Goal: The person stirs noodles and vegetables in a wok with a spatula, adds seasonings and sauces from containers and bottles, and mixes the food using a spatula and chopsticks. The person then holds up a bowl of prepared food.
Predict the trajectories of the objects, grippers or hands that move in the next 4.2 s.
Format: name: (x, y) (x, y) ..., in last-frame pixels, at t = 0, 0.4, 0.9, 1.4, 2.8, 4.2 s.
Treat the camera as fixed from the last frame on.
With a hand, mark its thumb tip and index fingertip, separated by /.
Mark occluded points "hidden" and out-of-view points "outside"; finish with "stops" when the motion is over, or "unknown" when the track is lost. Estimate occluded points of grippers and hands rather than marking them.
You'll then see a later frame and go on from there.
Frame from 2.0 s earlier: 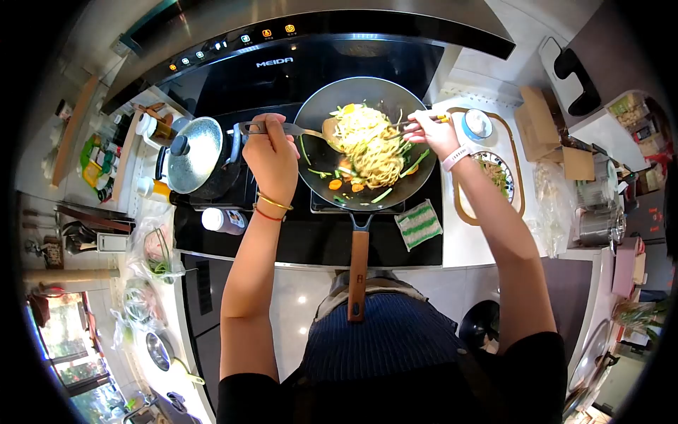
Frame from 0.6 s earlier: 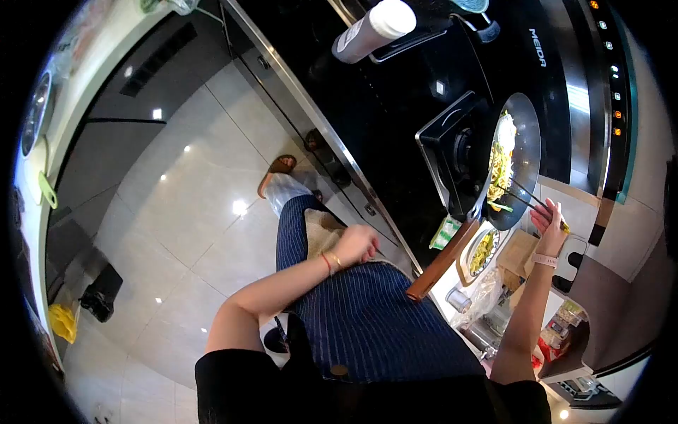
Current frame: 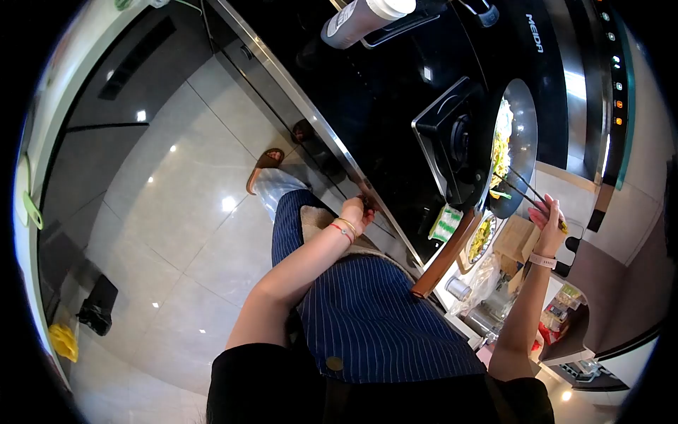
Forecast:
metal spatula: (492, 170) (492, 170) (492, 170) (502, 162) (604, 158) (614, 163)
pair of dark chopsticks with gold ends: (531, 197) (531, 195) (535, 191) (525, 208) (559, 222) (560, 217)
yellow noodles with vegetables: (500, 154) (500, 154) (500, 154) (500, 154) (535, 168) (535, 159)
left hand: (361, 195)/(368, 195) (358, 196)/(365, 196) (357, 196)/(367, 203) (454, 211)/(456, 181) (642, 163)/(625, 157) (650, 173)/(635, 165)
right hand: (556, 200)/(546, 195) (556, 198)/(545, 193) (560, 201)/(548, 193) (536, 213)/(527, 205) (564, 226)/(559, 220) (567, 222)/(560, 215)

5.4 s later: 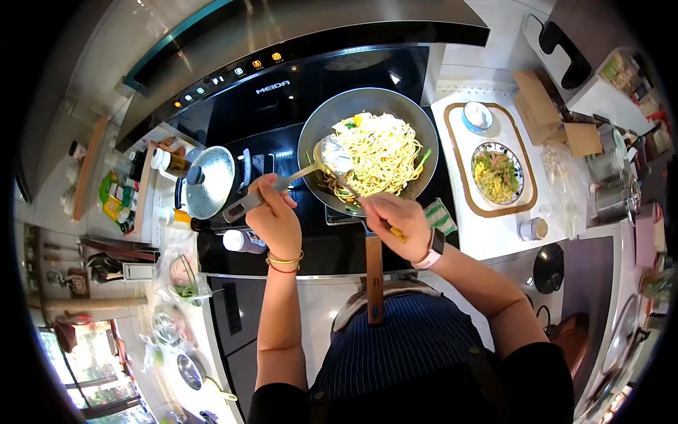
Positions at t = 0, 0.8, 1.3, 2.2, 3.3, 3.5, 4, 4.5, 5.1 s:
metal spatula: (295, 177) (302, 182) (311, 178) (330, 186) (335, 197) stops
pair of dark chopsticks with gold ends: (369, 208) (388, 209) (379, 214) (478, 207) (512, 269) (507, 266) (500, 200) (489, 202) (488, 184)
patterned bowl of vegetables and meat: (496, 174) (496, 174) (496, 174) (496, 174) (491, 190) (457, 202) (382, 226) (380, 221) (375, 224)
left hand: (262, 181)/(275, 180) (255, 191)/(271, 187) (245, 200)/(262, 194) (302, 219)/(303, 209) (447, 254)/(441, 225) (438, 253)/(427, 224) (351, 280)/(347, 253) stops
right hand: (378, 204)/(376, 201) (389, 204)/(386, 200) (389, 218)/(387, 213) (504, 206)/(487, 209) (520, 226)/(523, 228) (505, 231)/(502, 235) (506, 182)/(501, 197) (516, 168)/(497, 193) (514, 148)/(493, 174)

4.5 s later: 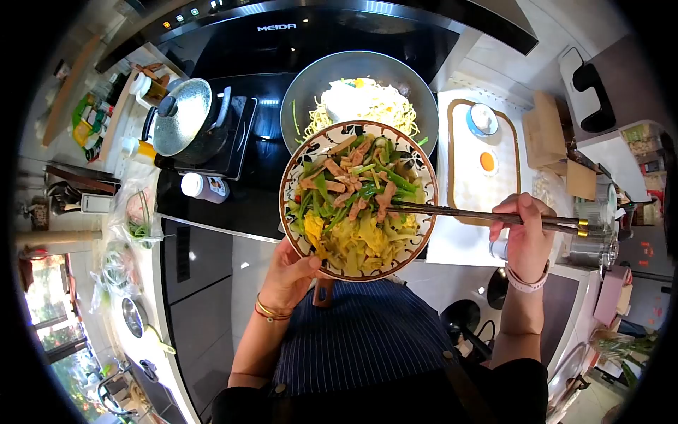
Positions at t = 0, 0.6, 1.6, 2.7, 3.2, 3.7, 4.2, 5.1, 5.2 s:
pair of dark chopsticks with gold ends: (487, 216) (497, 199) (501, 193) (500, 157) (464, 212) (473, 176) (469, 229) (508, 138) (513, 125)
patterned bowl of vegetables and meat: (358, 201) (351, 202) (365, 229) (363, 230) (364, 232) (363, 231) (363, 231) (357, 234) (357, 234)
left hand: (318, 259)/(318, 226) (312, 257)/(315, 228) (311, 272)/(318, 236) (311, 272)/(319, 236) (311, 274)/(320, 238) (311, 270)/(319, 239) (309, 271)/(318, 236) (304, 272)/(313, 241) (304, 272)/(313, 241)
right hand: (528, 192)/(498, 210) (540, 171)/(504, 189) (545, 179)/(514, 186) (529, 138)/(497, 153) (486, 180)/(459, 198) (515, 127)/(492, 156) (510, 214)/(487, 221) (547, 125)/(517, 131) (539, 112)/(510, 120)

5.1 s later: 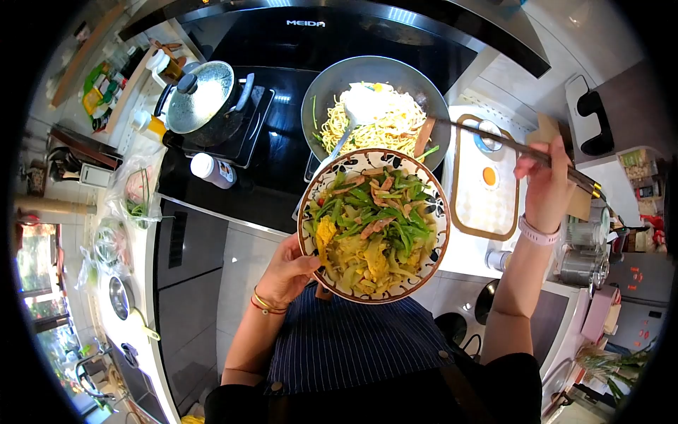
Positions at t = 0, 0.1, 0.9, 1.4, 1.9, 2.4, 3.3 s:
pair of dark chopsticks with gold ends: (519, 148) (524, 137) (489, 217) (494, 188) (507, 141) (463, 191) (454, 218)
right hand: (554, 140)/(527, 143) (548, 128)/(521, 133) (519, 203)/(493, 215) (545, 159)/(511, 182) (527, 128)/(507, 135) (478, 185)/(462, 191) (447, 233)/(452, 215)

